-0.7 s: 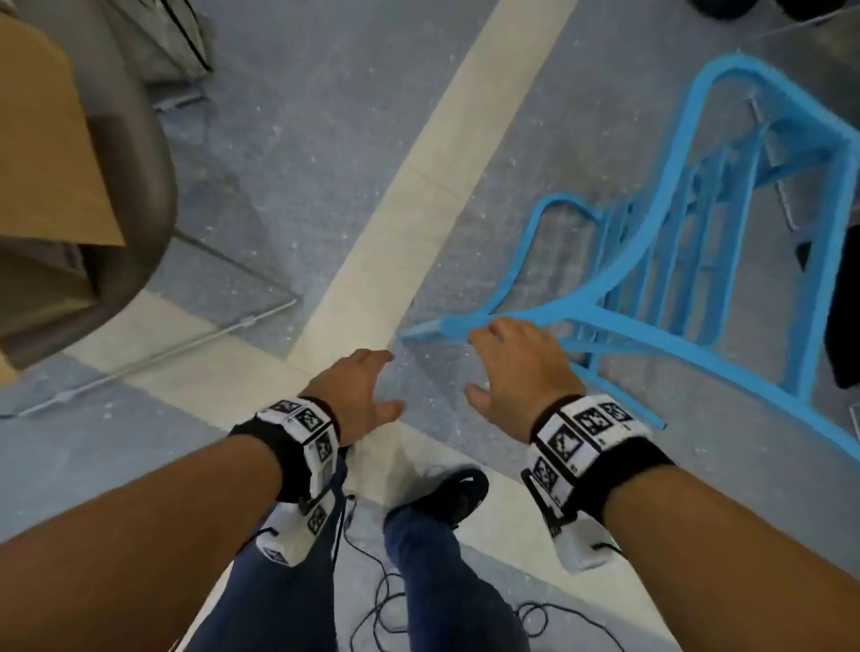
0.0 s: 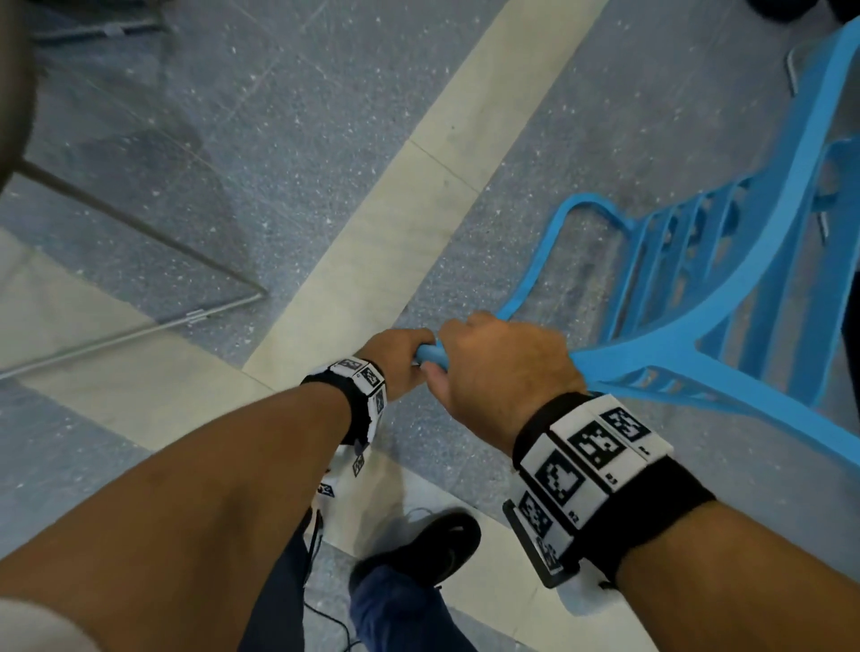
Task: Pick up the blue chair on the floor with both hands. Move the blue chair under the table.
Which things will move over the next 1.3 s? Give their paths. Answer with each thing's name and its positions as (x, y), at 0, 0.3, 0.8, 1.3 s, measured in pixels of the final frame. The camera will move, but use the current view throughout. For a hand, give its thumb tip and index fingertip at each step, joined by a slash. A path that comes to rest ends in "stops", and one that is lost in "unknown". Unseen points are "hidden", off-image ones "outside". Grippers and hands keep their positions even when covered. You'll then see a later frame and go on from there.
blue slatted plastic chair: (699, 289) (755, 299) outside hidden
left hand: (429, 363)/(429, 356) (443, 392)/(441, 379) (710, 405)/(668, 366) unknown
right hand: (429, 349)/(446, 342) (467, 394)/(469, 379) unknown

